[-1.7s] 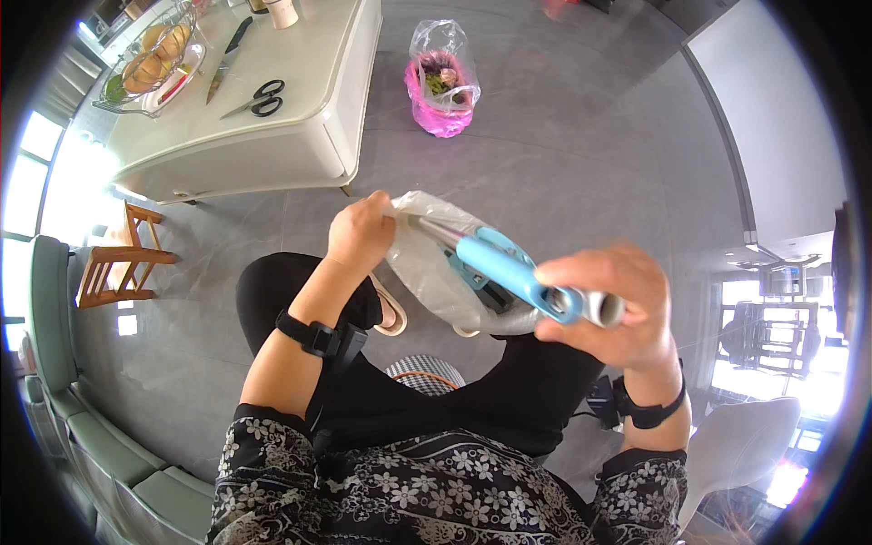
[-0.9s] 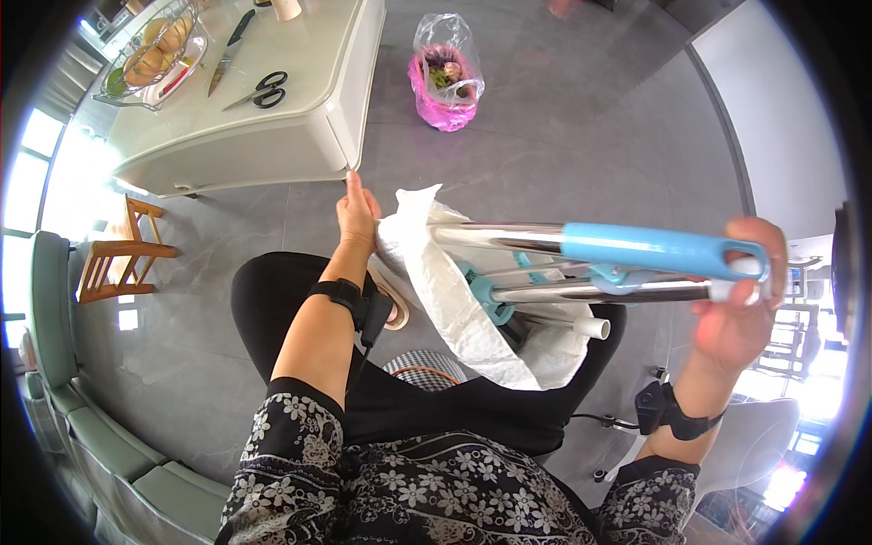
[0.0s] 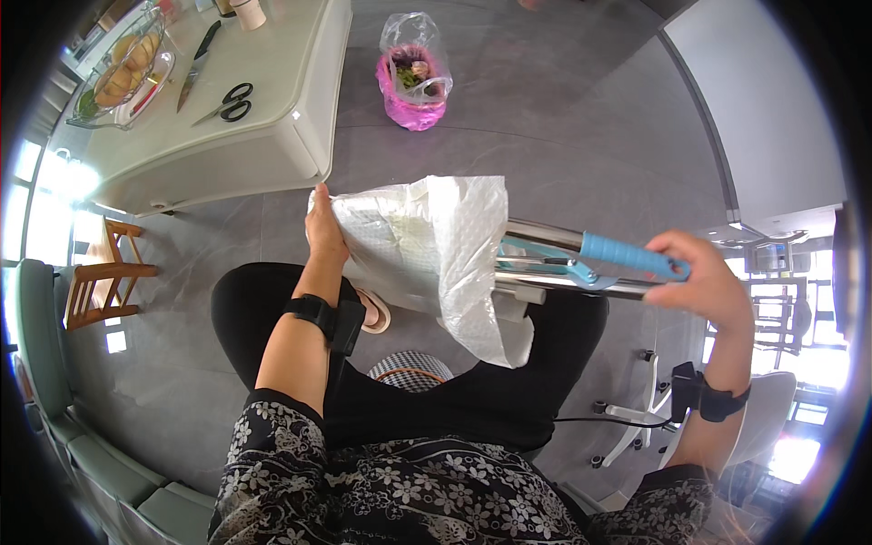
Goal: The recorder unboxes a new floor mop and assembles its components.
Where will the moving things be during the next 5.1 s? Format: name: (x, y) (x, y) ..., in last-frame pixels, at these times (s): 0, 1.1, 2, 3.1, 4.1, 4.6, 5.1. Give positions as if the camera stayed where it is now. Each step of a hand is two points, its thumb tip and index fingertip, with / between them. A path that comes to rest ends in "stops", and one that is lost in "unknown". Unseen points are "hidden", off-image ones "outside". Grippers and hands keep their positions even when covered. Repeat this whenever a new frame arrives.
white plastic packaging bag: (429, 252) (372, 167) (366, 279) (354, 264) (326, 241) (287, 282) (257, 358)
sponge mop head with blue wringer: (507, 262) (501, 159) (525, 235) (515, 177) (516, 187) stops
steel pole with blue grip: (565, 240) (684, 147) (629, 168) (553, 200) stops
steel pole with white end: (518, 292) hidden hidden hidden (413, 238) hidden hidden
small white connector sleeve: hidden (698, 345) (643, 268) hidden hidden hidden hidden
left hand: (321, 180)/(341, 188) (252, 175)/(269, 194) (327, 216)/(311, 234) (308, 192)/(292, 217) (202, 172)/(216, 180) (152, 221)/(170, 191) (170, 282)/(182, 252)
right hand: (656, 283)/(659, 258) (681, 312)/(694, 293) (627, 248)/(634, 250) (521, 284)/(528, 281) (521, 278)/(529, 276) (509, 271)/(502, 254) (490, 327)/(502, 318)

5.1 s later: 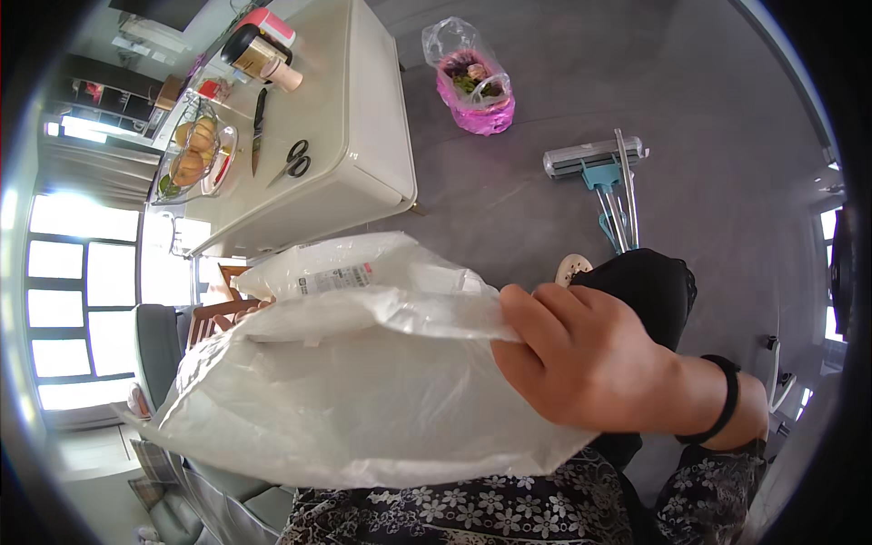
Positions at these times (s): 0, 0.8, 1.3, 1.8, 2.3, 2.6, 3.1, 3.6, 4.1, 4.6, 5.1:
white plastic packaging bag: (361, 375) (393, 368) (382, 362) (527, 144) (471, 157) (419, 192) (372, 217) (382, 254) stops
steel pole with white end: hidden (592, 354) (585, 338) (664, 236) (683, 204) (636, 207) (667, 246) (681, 288) (665, 302) (649, 290) (653, 269)
left hand: (273, 317)/(284, 290) (287, 319)/(291, 292) (303, 308)/(303, 279) (330, 237)/(346, 204) (295, 193)/(297, 181) (276, 199)/(275, 191) (264, 225)/(263, 217) (262, 290)/(253, 282) (368, 240)/(371, 216) (360, 268)/(362, 254) (357, 265)/(360, 260)
right hand: (535, 344)/(541, 335) (549, 362)/(586, 303) (577, 360)/(621, 312) (785, 190)/(747, 161) (734, 192)/(714, 192) (743, 222)/(728, 222) (746, 264)/(736, 264) (721, 352)/(709, 342) (676, 369)/(665, 353) (646, 350)/(638, 349) (644, 304)/(648, 306)

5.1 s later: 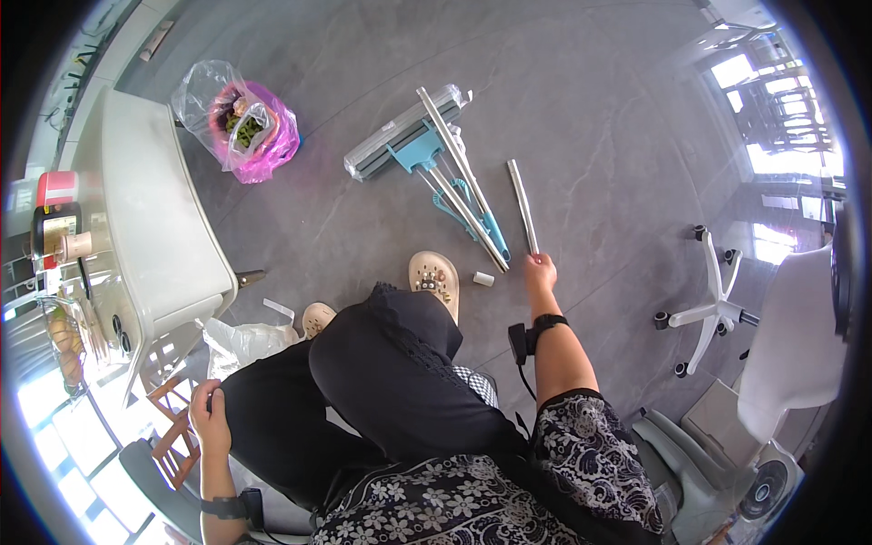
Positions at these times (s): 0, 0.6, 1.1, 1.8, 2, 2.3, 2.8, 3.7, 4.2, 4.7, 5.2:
sponge mop head with blue wringer: (416, 149) (416, 149) (412, 147) (408, 109) (407, 112) (389, 164) (389, 173) stops
steel pole with blue grip: (467, 174) (464, 170) (492, 218) (459, 203) (468, 196) (469, 214) (463, 242) (486, 250) (470, 252) (484, 252) (484, 256)
small white connector sleeve: (484, 278) (484, 278) (484, 278) (484, 278) (484, 278) (484, 278) hidden hidden hidden hidden (479, 301)
left hand: (217, 391)/(217, 383) (220, 388)/(220, 381) (221, 380)/(222, 375) (222, 378)/(222, 375) (223, 379)/(222, 374) (222, 382)/(221, 378) (224, 375)/(224, 371) (226, 371)/(226, 366) (226, 371)/(225, 366) (227, 366)/(226, 362) (224, 359)/(224, 354)
right hand: (528, 257)/(534, 255) (499, 230)/(501, 224) (489, 260)/(486, 265) (459, 271)/(462, 263) (482, 268)/(487, 257) (485, 276)/(489, 269) (463, 291)/(471, 287) (486, 304)/(487, 290) (472, 307)/(486, 296) (482, 305)/(491, 299) (477, 310)/(482, 297)

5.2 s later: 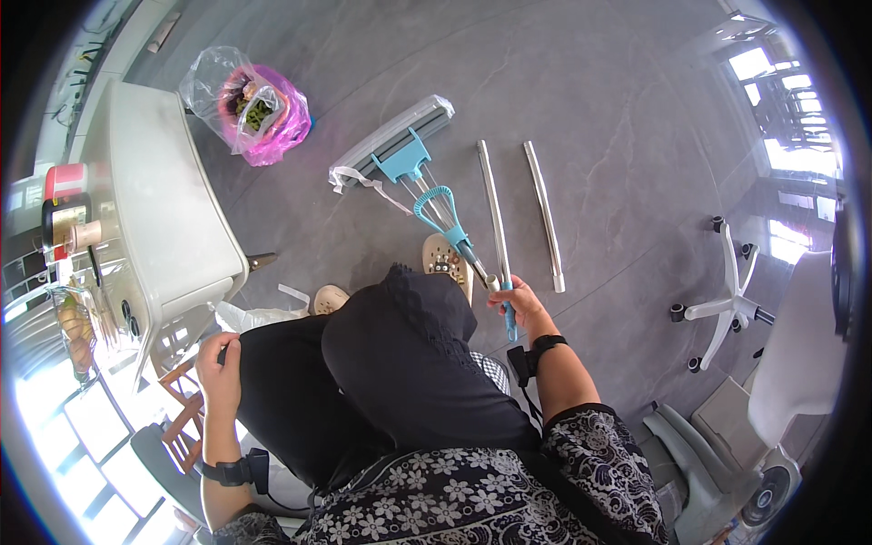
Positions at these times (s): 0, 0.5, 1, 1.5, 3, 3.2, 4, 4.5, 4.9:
sponge mop head with blue wringer: (402, 158) (393, 144) (390, 138) (389, 189) (361, 233) (363, 232) (371, 233) (374, 228) (375, 223)
steel pole with blue grip: (499, 238) (524, 270) (445, 207) (448, 333) (242, 360) (231, 334) (244, 326) (279, 314) (272, 313)
small white connector sleeve: (493, 285) (487, 268) (466, 236) (434, 427) (333, 368) (323, 372) (327, 336) (345, 304) (306, 369)
left hand: (233, 341)/(232, 336) (366, 254)/(372, 253) (412, 191)/(417, 197) (353, 242)/(368, 236) (376, 293)/(367, 263) (377, 294)/(364, 264) (378, 298)/(364, 272) (385, 281)/(377, 256) (370, 282)/(372, 237)
right hand: (492, 294)/(497, 281) (488, 280)/(489, 266) (478, 244)/(466, 227) (517, 342)/(468, 337) (377, 329)/(397, 303) (365, 326)/(380, 301) (370, 312)/(377, 289) (374, 306)/(383, 277) (343, 324)/(349, 286)

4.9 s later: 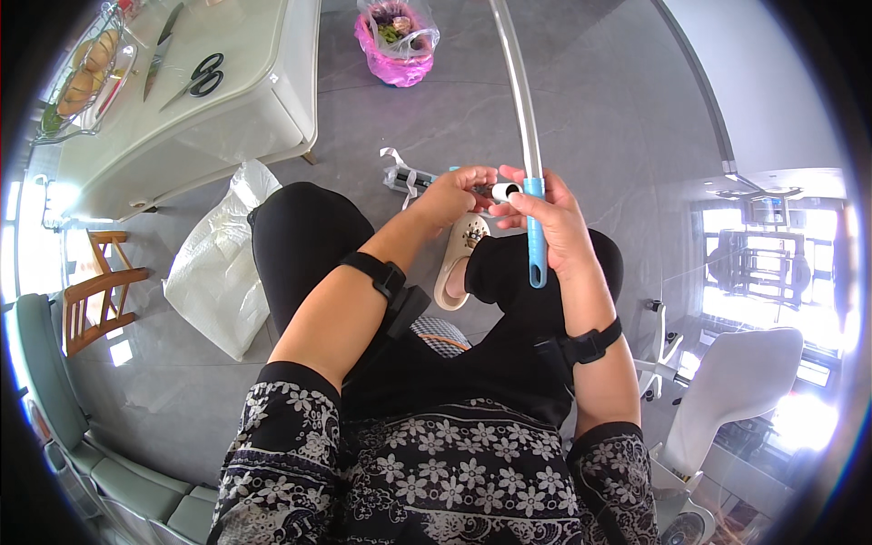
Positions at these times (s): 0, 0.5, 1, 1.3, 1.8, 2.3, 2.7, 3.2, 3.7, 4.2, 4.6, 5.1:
sponge mop head with blue wringer: (428, 183) (474, 208) (458, 212) (459, 190) (465, 180) (477, 178) (476, 176) (482, 175) (449, 181) (433, 190) stops
steel pole with blue grip: (529, 136) (547, 198) (563, 238) (592, 239) (661, 243) (606, 251) (591, 221) stops
steel pole with white end: (563, 225) (563, 225) (563, 225) (563, 225) (563, 225) (563, 225) (563, 225) (566, 221) (617, 221) (623, 279) (641, 297) (612, 321)
small white connector sleeve: (507, 192) (521, 256) (513, 277) (478, 222) (426, 192) (399, 188) (399, 194) (429, 201) (471, 205) (483, 198) (496, 220) (499, 236)
left hand: (477, 198)/(496, 169) (451, 198)/(457, 191) (507, 242)/(503, 253) (483, 196)/(478, 200) (441, 170)/(440, 179) (424, 162)/(431, 184) (425, 163)/(434, 194) (449, 171)/(449, 188) (469, 178)/(470, 187) (477, 177)/(482, 186) (488, 191)/(491, 205) (489, 200)/(490, 207)
right hand: (516, 189)/(518, 173) (528, 250)/(535, 236) (522, 281)/(522, 267) (544, 295)/(540, 281) (603, 274)/(604, 273) (548, 306)/(554, 303) (536, 294)/(542, 294) (545, 270)/(549, 272) (682, 305)/(685, 290) (714, 367)/(724, 345) (737, 381)/(758, 354) (698, 413)/(721, 378)

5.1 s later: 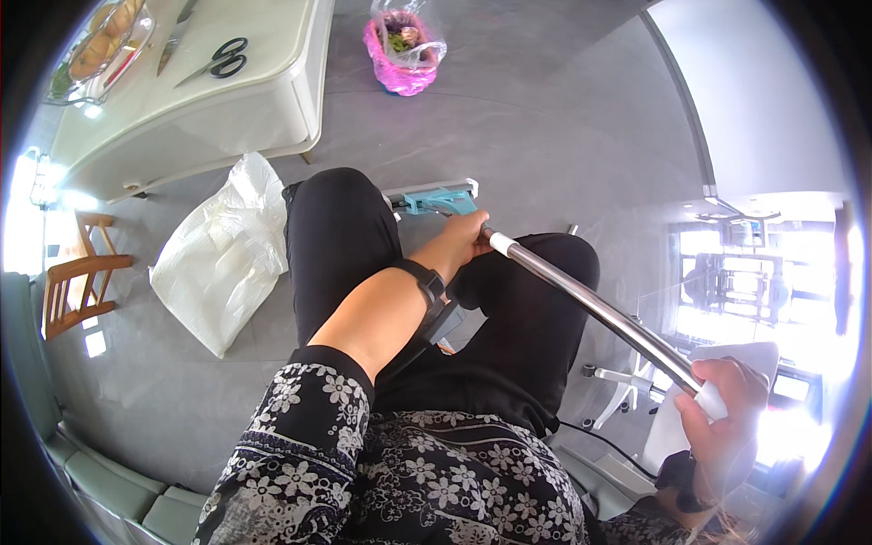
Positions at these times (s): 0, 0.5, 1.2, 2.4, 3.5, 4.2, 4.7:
sponge mop head with blue wringer: (429, 202) (439, 125) (504, 30) (497, 27) (504, 37) (569, 116) (571, 146)
steel pole with white end: (610, 317) (593, 359) (558, 368) (575, 353) (573, 351) (554, 369) (555, 370)
small white connector sleeve: (500, 243) (547, 277) (548, 290) (568, 286) (565, 282) (563, 333) (564, 341)
left hand: (486, 211)/(486, 217) (532, 214)/(529, 219) (572, 219)/(562, 210) (591, 211)/(580, 207) (585, 212)/(573, 205) (599, 305)/(597, 285) (597, 319)/(596, 295)
right hand: (687, 402)/(707, 369) (615, 429)/(626, 439) (542, 428)/(556, 434) (565, 407)/(572, 414) (560, 404)/(565, 412) (536, 399)/(542, 398) (541, 392)/(548, 393)

